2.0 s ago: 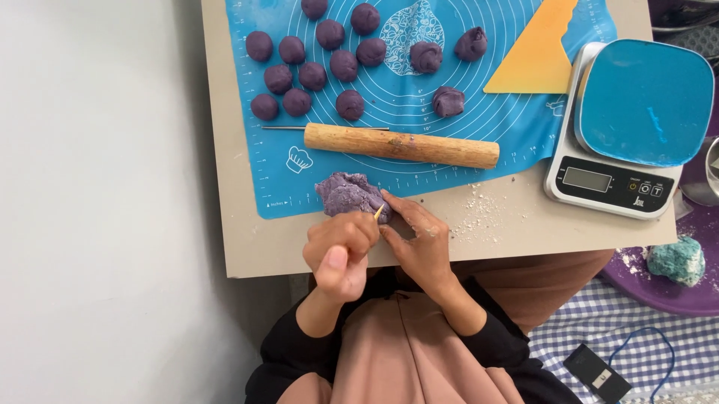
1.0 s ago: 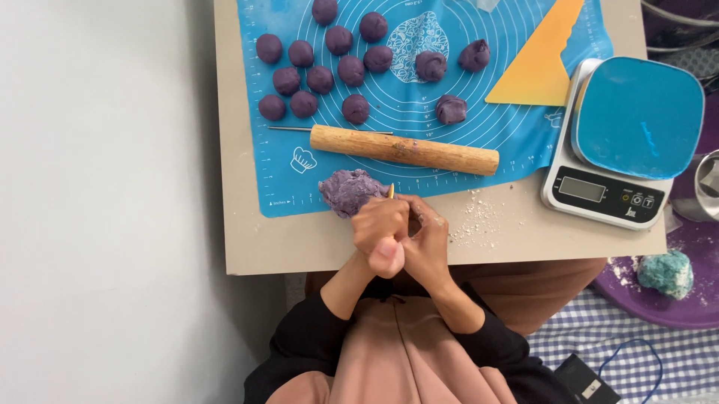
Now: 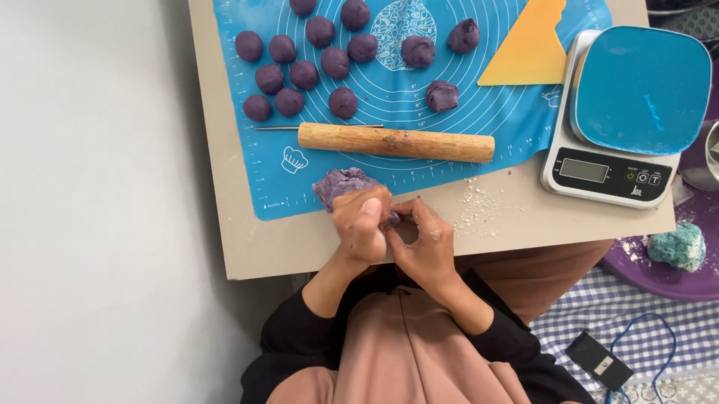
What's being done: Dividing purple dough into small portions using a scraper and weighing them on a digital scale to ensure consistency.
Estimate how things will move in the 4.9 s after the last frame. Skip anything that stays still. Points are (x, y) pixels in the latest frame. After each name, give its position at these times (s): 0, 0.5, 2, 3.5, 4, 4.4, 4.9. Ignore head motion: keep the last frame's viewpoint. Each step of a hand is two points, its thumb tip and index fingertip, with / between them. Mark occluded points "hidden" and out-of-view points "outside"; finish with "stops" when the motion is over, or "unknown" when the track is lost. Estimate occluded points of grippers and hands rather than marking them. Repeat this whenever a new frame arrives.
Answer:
small yellow scraper: (366, 202) (381, 190) (393, 197) (385, 197) stops
digital kitchen scale: (626, 116) (626, 116) (632, 119) (584, 155) stops
small purple dough portion: (393, 217) hidden (648, 138) stops
left hand: (376, 201)/(382, 225) (426, 197)/(422, 218) (432, 223)/(408, 240) (423, 231)/(400, 247) (424, 230)/(401, 248) (411, 229)/(393, 248) (412, 233)/(393, 248)
right hand: (388, 224)/(396, 217) (395, 226)/(409, 224) (680, 117)/(696, 111) (651, 190)/(658, 161) (536, 246)/(548, 218) (537, 245)/(546, 219) (538, 247)/(573, 229)

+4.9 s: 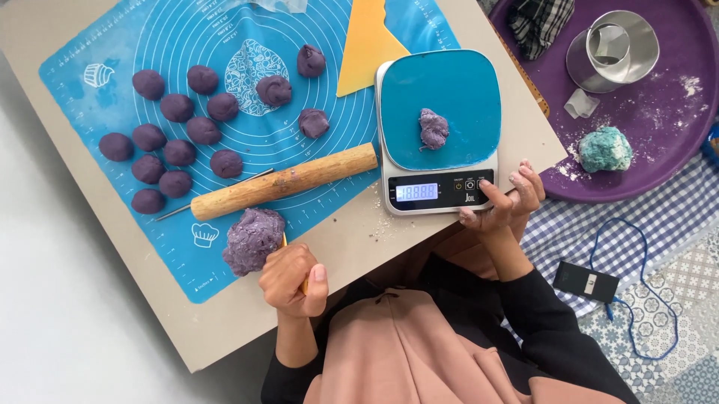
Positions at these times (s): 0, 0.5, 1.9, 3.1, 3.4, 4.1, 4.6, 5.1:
small yellow scraper: (285, 241) (285, 241) (284, 244) (252, 302) (236, 311) (260, 286) (268, 271) (286, 264)
left hand: (321, 265)/(316, 283) (320, 266)/(315, 284) (318, 267)/(316, 285) (182, 389)/(220, 383) outside/(193, 398) (202, 368)/(229, 366) (225, 338)/(250, 340) (225, 314)/(248, 319)
right hand: (460, 217)/(484, 186) (473, 210)/(486, 186) (428, 157)/(429, 108) (268, 262)/(253, 234) (278, 253)/(233, 254) (292, 265)/(289, 257) (295, 259)/(290, 245) (305, 256)/(307, 243)

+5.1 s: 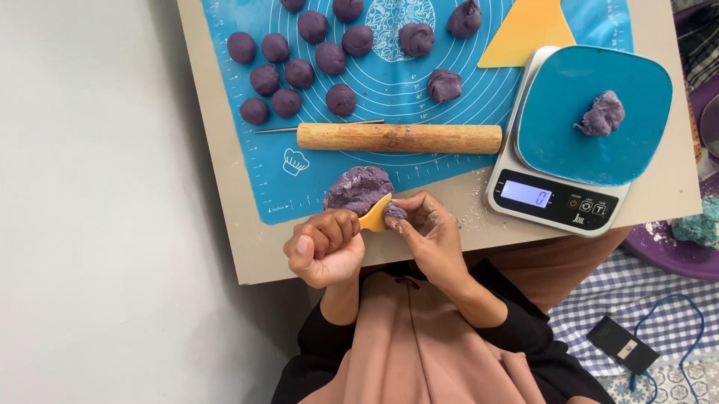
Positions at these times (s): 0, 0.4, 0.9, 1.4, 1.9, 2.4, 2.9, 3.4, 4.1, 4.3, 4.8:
small yellow scraper: (374, 217) (378, 212) (388, 219) (381, 227) (390, 221) (398, 216) (407, 210) (397, 227) stops
small purple dough portion: (602, 114) (602, 114) (602, 114) (602, 114) (602, 114) (602, 114) (603, 109) (610, 113) (610, 113) (610, 113) (681, 90)
left hand: (307, 242)/(319, 256) (323, 252)/(334, 259) (361, 228)/(353, 251) (396, 194)/(392, 235) (386, 199)/(389, 237) (396, 206)/(389, 237) (384, 208)/(381, 239) (372, 209)/(371, 240) (377, 212)/(373, 243) (368, 214)/(374, 244) (372, 210)/(367, 241)
right hand: (388, 216)/(393, 205) (391, 215)/(397, 201) (400, 228)/(397, 225) (398, 226)/(402, 230) (433, 223)/(428, 219) (634, 101)/(618, 96) (626, 130)/(602, 98) (658, 140)/(675, 114) (629, 140)/(654, 119) (611, 138)/(637, 113) (678, 100)/(705, 87)

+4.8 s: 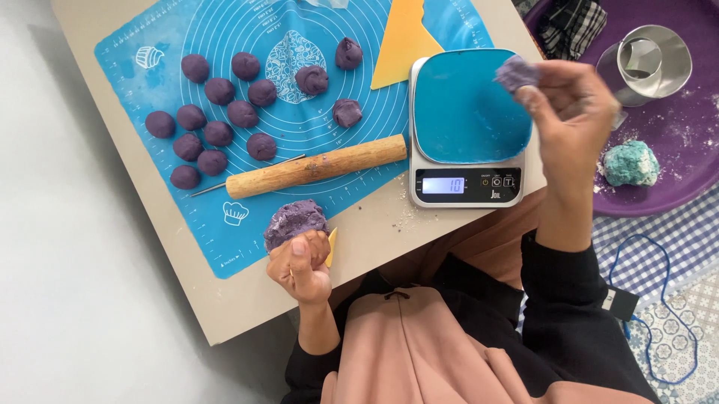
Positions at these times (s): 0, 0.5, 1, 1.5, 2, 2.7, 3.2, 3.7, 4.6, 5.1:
small yellow scraper: (330, 248) (330, 250) (330, 250) (330, 250) (330, 251) (329, 250) (325, 255) (317, 262) (268, 274) (298, 244)
small purple dough portion: (517, 75) (477, 104) (477, 104) (477, 104) (477, 104) (477, 104) (450, 90) (286, 117) (279, 125) (279, 125)
left hand: (301, 241)/(309, 270) (300, 242)/(307, 270) (299, 242)/(310, 270) (303, 241)/(311, 269) (301, 242)/(311, 270) (300, 242)/(310, 270) (300, 247)/(310, 273) (296, 246)/(306, 277) (186, 347)/(241, 339) (250, 297)/(285, 301)
right hand: (520, 83)/(532, 69) (500, 124)/(516, 99) (499, 121)/(512, 102) (470, 126)/(483, 84) (470, 124)/(482, 88) (466, 132)/(481, 83) (440, 106)/(436, 71) (290, 135)/(272, 111) (317, 258)/(311, 216) (313, 249)/(314, 209)

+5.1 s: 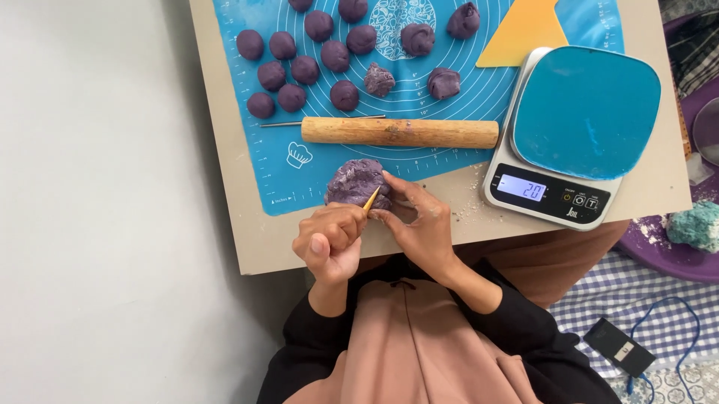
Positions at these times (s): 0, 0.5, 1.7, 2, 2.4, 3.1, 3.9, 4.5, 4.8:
small yellow scraper: (370, 203) (376, 197) (374, 204) (385, 192) hidden hidden (359, 224) (368, 222) (370, 222)
small purple dough portion: hidden hidden (385, 206) (387, 210) (391, 214) (391, 215) (531, 159) (590, 101) (595, 108)
left hand: (316, 240)/(339, 255) (321, 228)/(340, 241) (337, 241)/(347, 264) (379, 221)/(379, 247) (376, 181)/(378, 215) (374, 183)/(377, 222) (338, 209)/(338, 238) (340, 214)/(339, 243) (344, 214)/(343, 243)
right hand: (371, 213)/(386, 173) (375, 204)/(386, 174) (389, 219)/(393, 207) (385, 215)/(392, 207) (388, 213)/(396, 211) (378, 210)/(399, 211) (517, 168)/(526, 141) (582, 108)/(603, 101) (601, 129)/(616, 95)

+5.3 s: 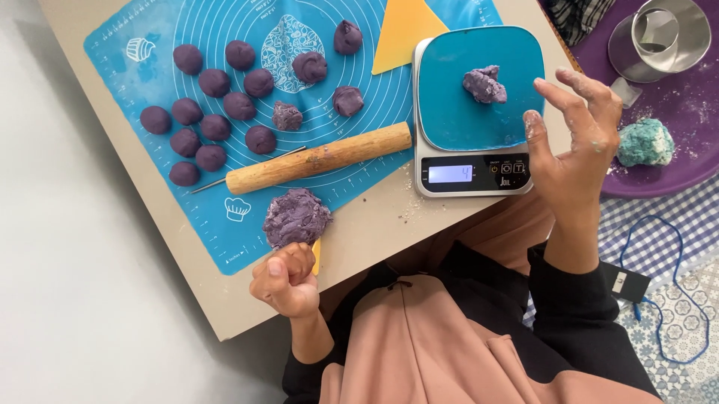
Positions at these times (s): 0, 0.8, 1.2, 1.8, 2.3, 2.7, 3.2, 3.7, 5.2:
small yellow scraper: (316, 257) (314, 260) (282, 258) (295, 237) (294, 244) (292, 246) (294, 248) (315, 224) (324, 222)
left hand: (278, 261)/(290, 286) (261, 274)/(289, 296) (199, 332)/(245, 329) (229, 292)/(270, 296) (251, 299)/(282, 301) (240, 296)/(275, 299) (220, 328)/(264, 323) (232, 265)/(268, 277) (261, 265)/(293, 274)
right hand: (531, 109)/(538, 84) (376, 213)/(367, 196) (313, 233)/(292, 215) (326, 224)/(311, 213) (501, 121)/(456, 87) (497, 102)/(473, 77) (317, 230)/(306, 208) (327, 215)/(321, 202) (515, 100)/(501, 69)

